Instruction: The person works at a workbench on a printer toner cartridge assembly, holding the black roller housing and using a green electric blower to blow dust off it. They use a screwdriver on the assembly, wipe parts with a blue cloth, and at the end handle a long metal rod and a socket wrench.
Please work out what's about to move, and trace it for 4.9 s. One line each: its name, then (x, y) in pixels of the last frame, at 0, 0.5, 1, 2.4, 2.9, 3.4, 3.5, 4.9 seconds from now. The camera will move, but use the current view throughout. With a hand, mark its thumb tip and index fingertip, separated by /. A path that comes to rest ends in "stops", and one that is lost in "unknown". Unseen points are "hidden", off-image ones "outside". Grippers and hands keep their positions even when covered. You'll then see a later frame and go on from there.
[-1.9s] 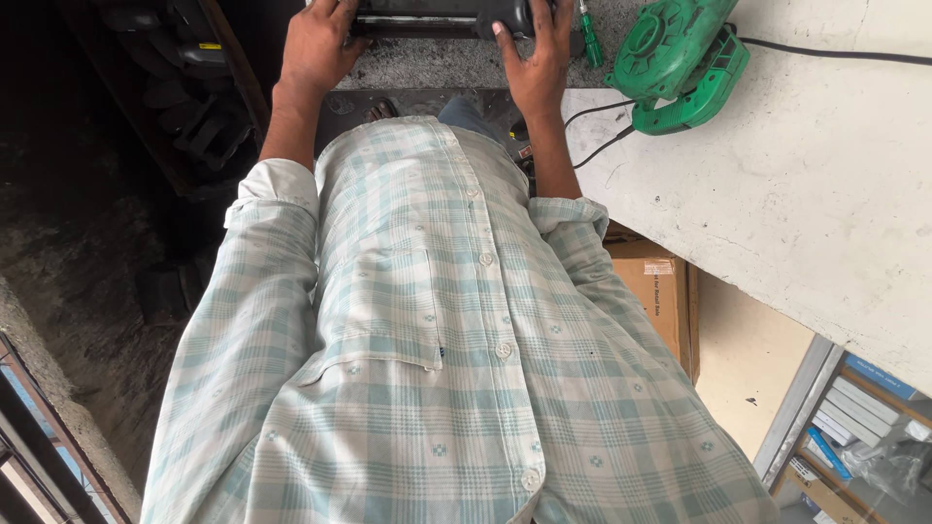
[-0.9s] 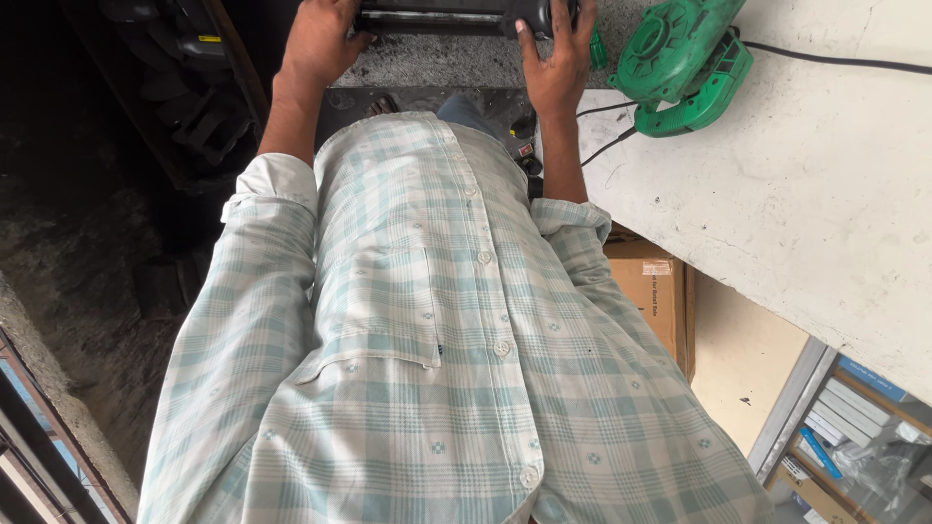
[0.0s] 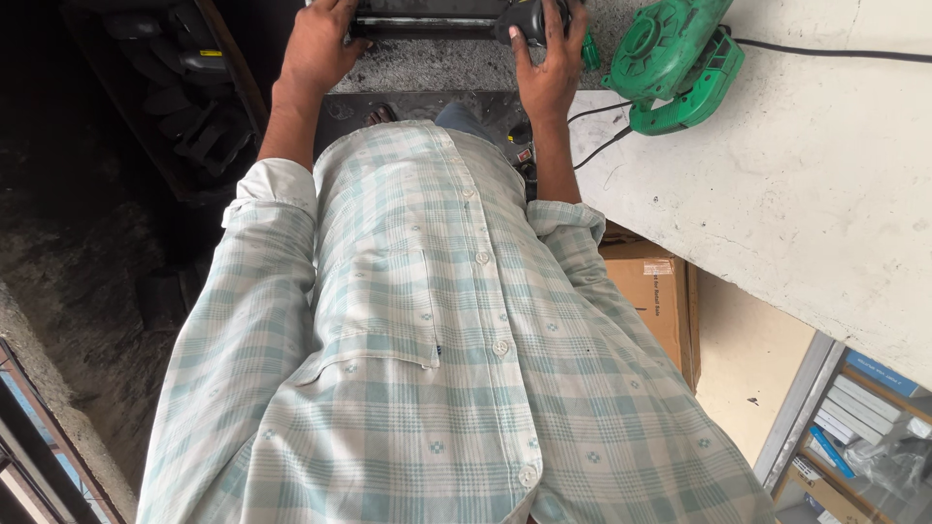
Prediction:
black toner bottle: (534, 20) (536, 21) (475, 19) (492, 28) (533, 62) (540, 60) (542, 59) (502, 19)
black cartridge housing: (424, 20) (426, 20) (410, 23) (419, 29) (447, 33) (449, 24) (449, 19) (432, 26)
left hand: (372, 42)/outside (372, 41)/outside (395, 52)/outside (402, 57)/outside (390, 59)/outside (396, 51)/outside (395, 43)/outside (386, 49)/outside
right hand: (511, 29)/outside (515, 27)/outside (462, 24)/outside (494, 15)/outside (563, 41)/(518, 18) (570, 46)/(528, 20) (572, 46)/(531, 19) (479, 19)/outside

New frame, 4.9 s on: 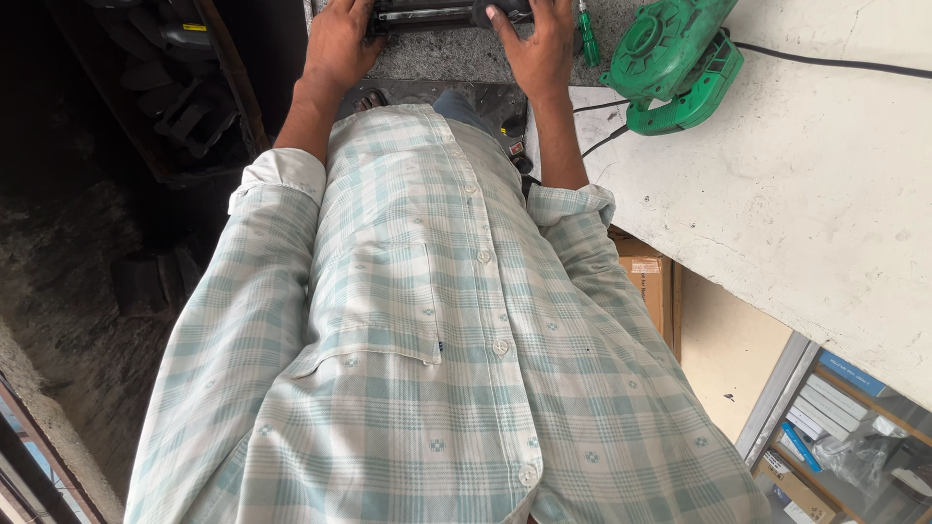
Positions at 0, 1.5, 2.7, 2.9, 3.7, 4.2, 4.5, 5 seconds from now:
black toner bottle: (510, 10) (559, 14) (556, 16) (556, 18) (557, 14) (529, 14) stops
right hand: (486, 9)/outside (544, 21)/outside (540, 24)/outside (542, 23)/outside (539, 20)/outside (511, 29)/outside (514, 24)/outside (515, 22)/outside

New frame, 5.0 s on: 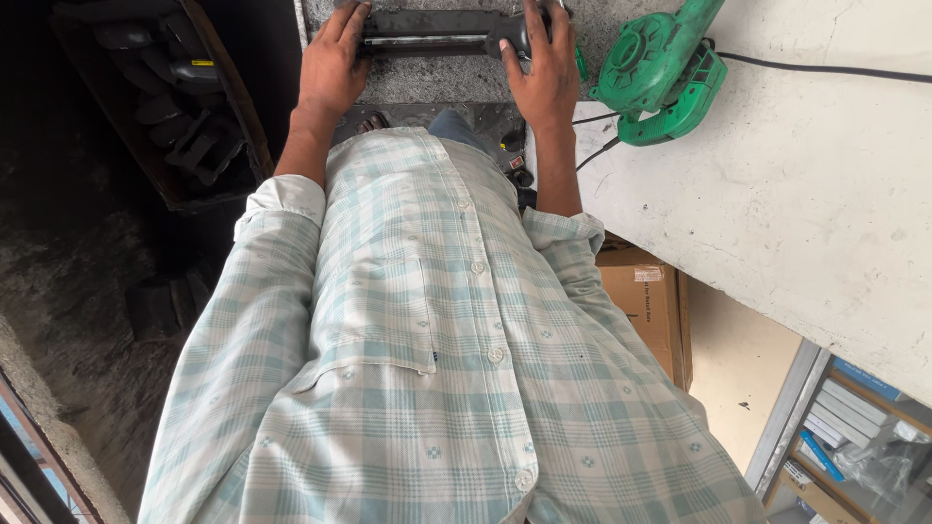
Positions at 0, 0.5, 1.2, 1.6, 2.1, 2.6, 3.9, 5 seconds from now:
black toner bottle: (521, 36) (541, 44) (540, 37) (534, 35) (538, 47) (572, 46) outside outside
left hand: (367, 64)/outside (368, 64)/outside (372, 58)/outside (369, 58)/outside (366, 56)/outside (358, 58)/outside (338, 84)/(334, 34) (344, 81)/(343, 59)
right hand: (505, 46)/outside (536, 45)/(576, 7) (525, 43)/(560, 4) (519, 41)/outside (575, 44)/(570, 28) (601, 54)/(564, 28) outside outside

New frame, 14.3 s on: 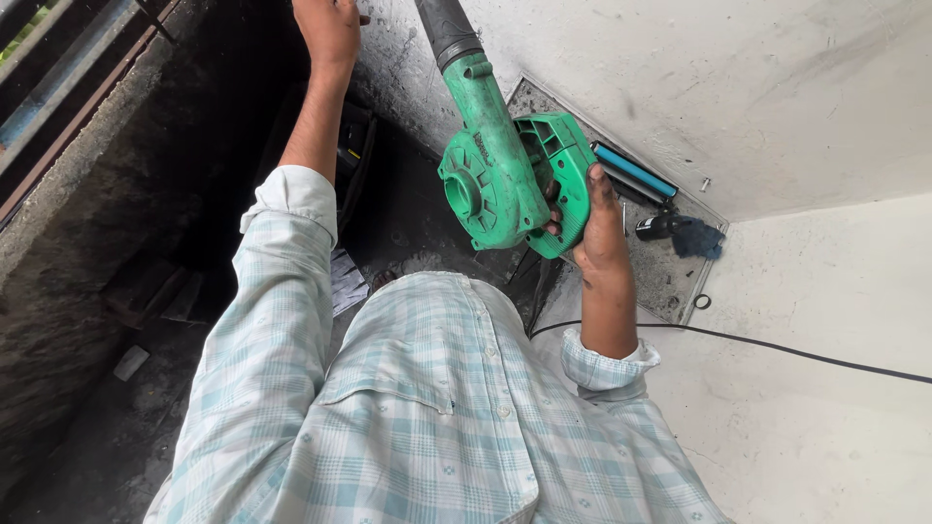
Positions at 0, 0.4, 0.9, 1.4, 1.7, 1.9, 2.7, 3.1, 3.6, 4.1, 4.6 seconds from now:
long metal roller rod: hidden hidden (507, 78) (521, 128) (529, 139) (542, 147) (581, 160) (601, 160) (624, 153) (630, 180) (623, 178)
green electric blower: (510, 178) (545, 215) (705, 293) (692, 296) (691, 285) stops
left hand: outside/(354, 0) outside/(395, 17) (496, 120)/(495, 146) (512, 170)/(511, 191) (520, 178)/(520, 200) (533, 185)/(532, 205) (565, 197)/(561, 218) (584, 194)/(586, 211) (577, 160)/(573, 179) (574, 150)/(581, 141) (588, 134)/(582, 128)
right hand: (605, 172)/(559, 179) (645, 227)/(597, 220) (753, 338)/(721, 310) (727, 315)/(700, 315) (734, 299)/(709, 297) (732, 293)/(720, 296) (674, 273)/(674, 266) (591, 196)/(575, 194) (607, 185)/(596, 185) (617, 228)/(607, 233) (612, 229)/(604, 232)

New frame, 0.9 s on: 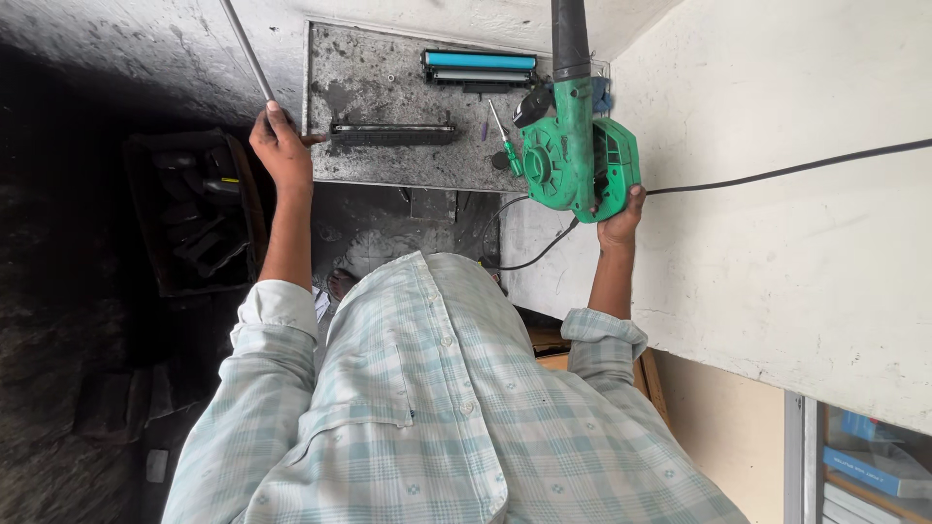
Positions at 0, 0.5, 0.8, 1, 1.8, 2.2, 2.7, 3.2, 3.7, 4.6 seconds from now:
long metal roller rod: (246, 48) (306, 91) (328, 96) (350, 95) (398, 87) (416, 77) (434, 56) (460, 80) (455, 81) (408, 116)
left hand: (267, 100)/(290, 125) (326, 139)/(343, 159) (345, 141)/(361, 162) (365, 140)/(380, 159) (403, 135)/(415, 157) (418, 122)/(434, 137) (392, 90)/(403, 111) (394, 76)/(397, 62) (392, 54)/(384, 49) (348, 48)/(354, 48)
right hand: (640, 183)/(607, 168) (620, 167)/(602, 177) (622, 146)/(606, 153) (621, 140)/(619, 145) (549, 153)/(549, 145) (426, 120)/(412, 126) (433, 101)/(427, 106) (471, 139)/(467, 147) (470, 141)/(466, 147) (457, 174)/(451, 170)

